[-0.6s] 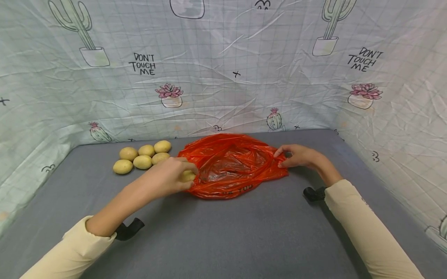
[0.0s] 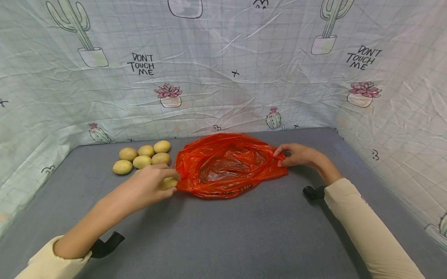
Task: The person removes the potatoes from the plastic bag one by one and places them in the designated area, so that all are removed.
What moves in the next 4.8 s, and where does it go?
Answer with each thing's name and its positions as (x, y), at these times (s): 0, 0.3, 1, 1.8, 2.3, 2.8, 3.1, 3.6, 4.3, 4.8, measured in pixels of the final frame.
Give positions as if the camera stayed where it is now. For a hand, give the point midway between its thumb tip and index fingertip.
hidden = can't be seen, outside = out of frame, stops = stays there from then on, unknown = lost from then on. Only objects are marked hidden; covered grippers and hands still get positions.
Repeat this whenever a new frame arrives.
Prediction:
yellow potato: (168, 183) (160, 185) (152, 185) (151, 181) (151, 179) (151, 176) (152, 172) (156, 170) (158, 170) (160, 171)
left hand: (176, 187) (168, 189) (159, 189) (157, 185) (157, 181) (157, 178) (158, 175) (162, 174) stops

